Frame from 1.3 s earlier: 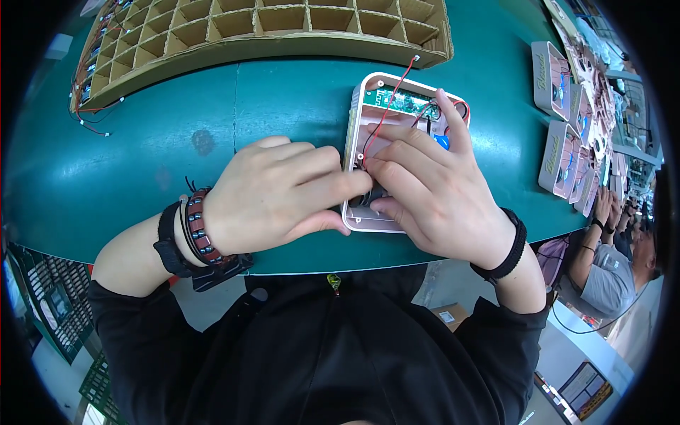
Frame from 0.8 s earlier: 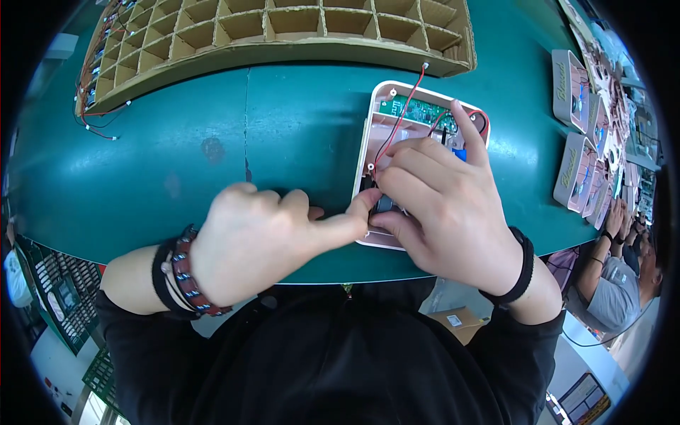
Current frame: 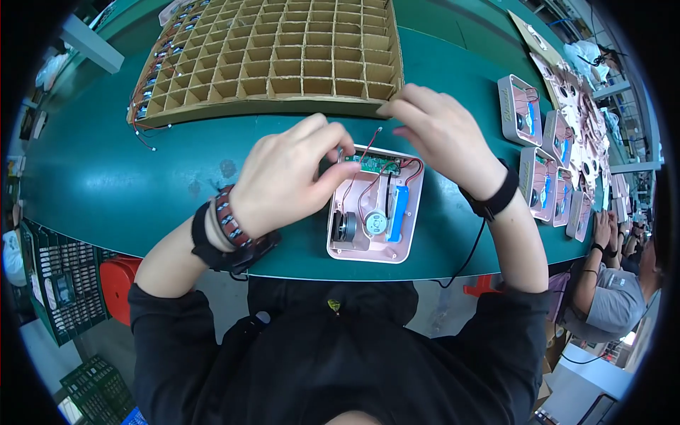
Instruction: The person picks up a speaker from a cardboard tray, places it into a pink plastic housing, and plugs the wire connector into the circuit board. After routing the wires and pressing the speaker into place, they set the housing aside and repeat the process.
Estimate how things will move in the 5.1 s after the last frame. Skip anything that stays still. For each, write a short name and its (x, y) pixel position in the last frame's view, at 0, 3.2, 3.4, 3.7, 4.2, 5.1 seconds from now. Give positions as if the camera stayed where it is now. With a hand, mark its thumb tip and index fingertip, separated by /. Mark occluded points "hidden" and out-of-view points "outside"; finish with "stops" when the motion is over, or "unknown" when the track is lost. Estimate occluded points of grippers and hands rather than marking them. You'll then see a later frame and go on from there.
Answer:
pink plastic housing: (374, 204) (372, 213) (372, 210) (379, 219) (381, 211) (377, 212)
pink plastic housing: (171, 12) hidden hidden (201, 202) (215, 187) (215, 187)
right hand: (400, 131)/(392, 112) (407, 191)/(400, 178) (405, 192)/(396, 181) (415, 187)/(409, 175) (410, 193)/(407, 186) (399, 192)/(400, 186)

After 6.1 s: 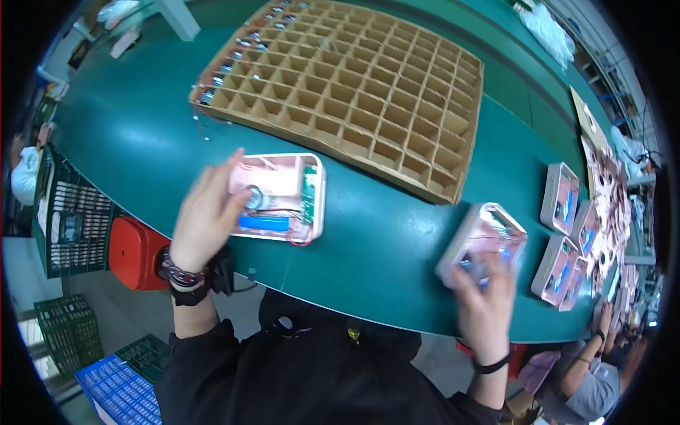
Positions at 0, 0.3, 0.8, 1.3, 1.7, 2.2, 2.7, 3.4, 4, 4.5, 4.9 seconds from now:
pink plastic housing: (481, 250) (534, 236) stops
pink plastic housing: (274, 198) (320, 234) (320, 234) (320, 234) (320, 234) (356, 244) (398, 261) (400, 261) (398, 259) (394, 255) (391, 264)
round black speaker with wire: (467, 268) (525, 235) stops
round black speaker with wire: hidden hidden (290, 3) (409, 146) (359, 272) (462, 248) (366, 292) (364, 288) (362, 284) (360, 279) (360, 288)
left hand: (240, 188)/(232, 149) (265, 66)/(258, 53) outside (410, 93)/(391, 116) (324, 272)/(317, 303) (302, 277)/(300, 246) (353, 324)/(354, 258) (351, 326)/(355, 254) (353, 314)/(356, 286) (342, 303)/(346, 284) (374, 251)/(371, 224)
right hand: (465, 289)/(452, 266) (454, 278)/(448, 258) (460, 275)/(463, 252) (393, 214)/(448, 146) (349, 279)/(373, 232) (459, 271)/(472, 232) (363, 311)/(384, 293) (361, 306)/(380, 285) (362, 300)/(373, 279) (384, 287)/(379, 270) (416, 231)/(409, 210)

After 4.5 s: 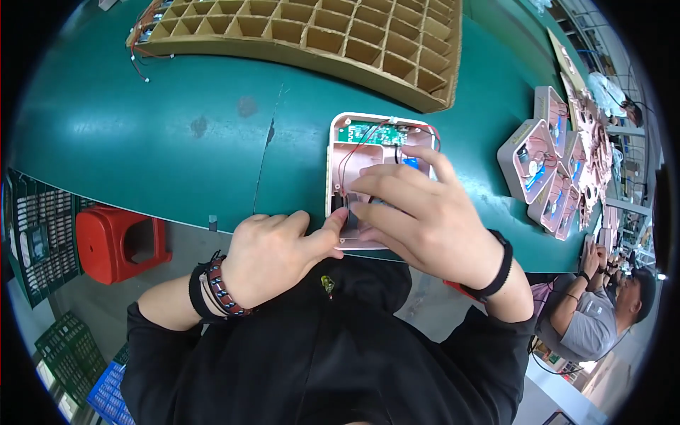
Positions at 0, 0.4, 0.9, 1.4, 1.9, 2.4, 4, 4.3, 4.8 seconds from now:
left hand: (326, 246)/(328, 221) (362, 167)/(354, 130) (367, 134)/(362, 130) (364, 156)/(359, 151) (350, 171)/(353, 148) (351, 192)/(353, 159) unknown
right hand: (377, 216)/(369, 195) (411, 139)/(402, 110) (408, 126)/(404, 94) (417, 148)/(401, 135) (408, 162)/(404, 152) (410, 167)/(407, 157) (407, 165)/(411, 162) (406, 165)/(406, 158) (398, 187)/(406, 172)

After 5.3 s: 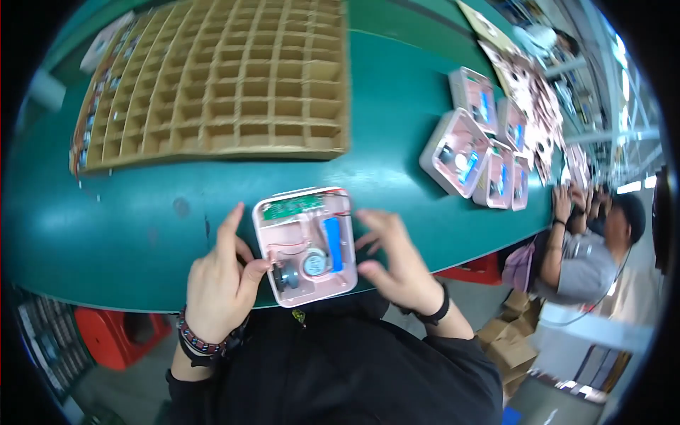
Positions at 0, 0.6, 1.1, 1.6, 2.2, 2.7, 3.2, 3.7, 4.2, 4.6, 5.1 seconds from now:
pink plastic housing: (456, 152) (456, 152) (476, 184) (522, 187) hidden hidden hidden (516, 184) stops
pink plastic housing: (306, 245) (384, 101) (439, 169) (487, 169) (495, 169) stops
pink plastic housing: (103, 42) (103, 42) (103, 42) (103, 42) (123, 29) (99, 30) (179, 221) (245, 231) (239, 230) stops
round black speaker with wire: (446, 155) (446, 155) (466, 197) hidden hidden hidden hidden hidden hidden hidden hidden
round black speaker with wire: (285, 276) (362, 107) (418, 186) (477, 181) hidden hidden hidden hidden hidden hidden hidden
round black speaker with wire: hidden hidden hidden hidden hidden hidden hidden (149, 52) (155, 19) (314, 201) (312, 276)
pink plastic housing: (496, 177) (496, 177) (502, 188) hidden hidden hidden hidden hidden (531, 189) stops
pink plastic housing: (517, 183) (517, 183) (523, 188) hidden hidden hidden hidden hidden (543, 190) stops
left hand: (264, 256)/(242, 215) (360, 74)/(349, 59) (425, 177)/(410, 144) (475, 200)/(468, 160) (114, 41)/(119, 34) (96, 48)/(99, 41) (201, 282)/(203, 277) (274, 267)/(280, 259) (217, 166)/(212, 151) (296, 216)/(294, 158) (299, 296)/(304, 256)
right hand: (360, 262)/(366, 208) (515, 189)/(528, 182) (500, 202)/(515, 186) (502, 147)/(511, 118) (473, 126)/(464, 89) unknown

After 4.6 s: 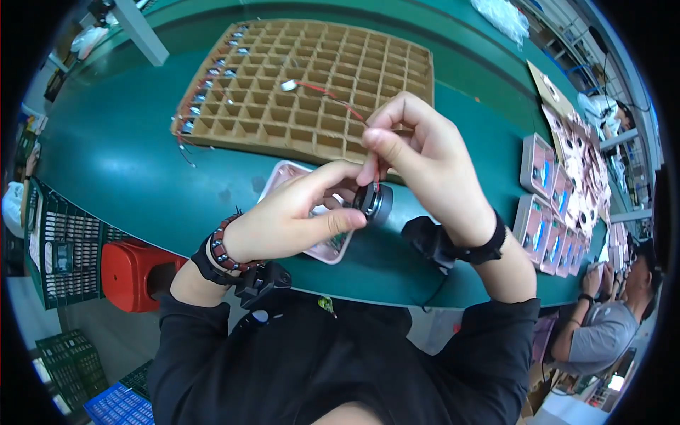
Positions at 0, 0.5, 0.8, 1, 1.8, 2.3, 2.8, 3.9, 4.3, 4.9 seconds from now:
pink plastic housing: (306, 210) (306, 210) (309, 218) (310, 221) (370, 257) stops
round black speaker with wire: (373, 202) (349, 269) (357, 273) (372, 283) (372, 287) (349, 292) (354, 291) (348, 284) stops
left hand: (357, 208)/(365, 168) (336, 282)/(351, 250) (297, 184)/(315, 169) (311, 182)/(322, 171) (337, 253)/(336, 239) (338, 286)/(337, 247) (346, 310)/(347, 279) (340, 318)/(334, 274) (338, 315)/(344, 284) (339, 308)/(340, 291)
right hand: (364, 131)/(363, 131) (356, 290)/(358, 259) (352, 295)/(373, 258) (364, 305)/(387, 270) (376, 310)/(373, 285) (365, 306)/(369, 283) (361, 312)/(372, 289) (359, 301)/(365, 282) (356, 299)/(363, 278) (355, 294)/(359, 275)

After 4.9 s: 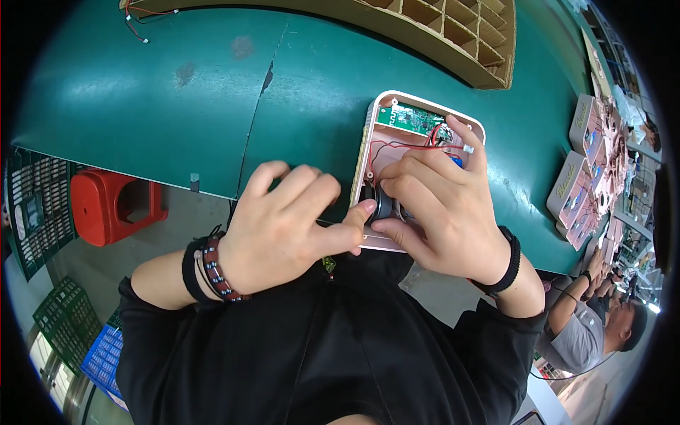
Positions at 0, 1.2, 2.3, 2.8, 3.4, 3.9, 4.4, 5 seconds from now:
round black speaker with wire: (379, 203) (385, 217) stops
left hand: (353, 240)/(359, 215) (377, 148)/(373, 130) (410, 138)/(411, 137) (408, 144)/(416, 135) (389, 205)/(417, 176) (388, 213)/(428, 183) (415, 209)/(438, 173) (410, 166)/(426, 154)
right hand: (380, 223)/(391, 196) (427, 149)/(429, 114) (463, 135)/(467, 122) (441, 154)/(440, 138) (455, 161)/(458, 155) (445, 161)/(450, 155) (439, 154)/(448, 148) (442, 171)/(451, 153)

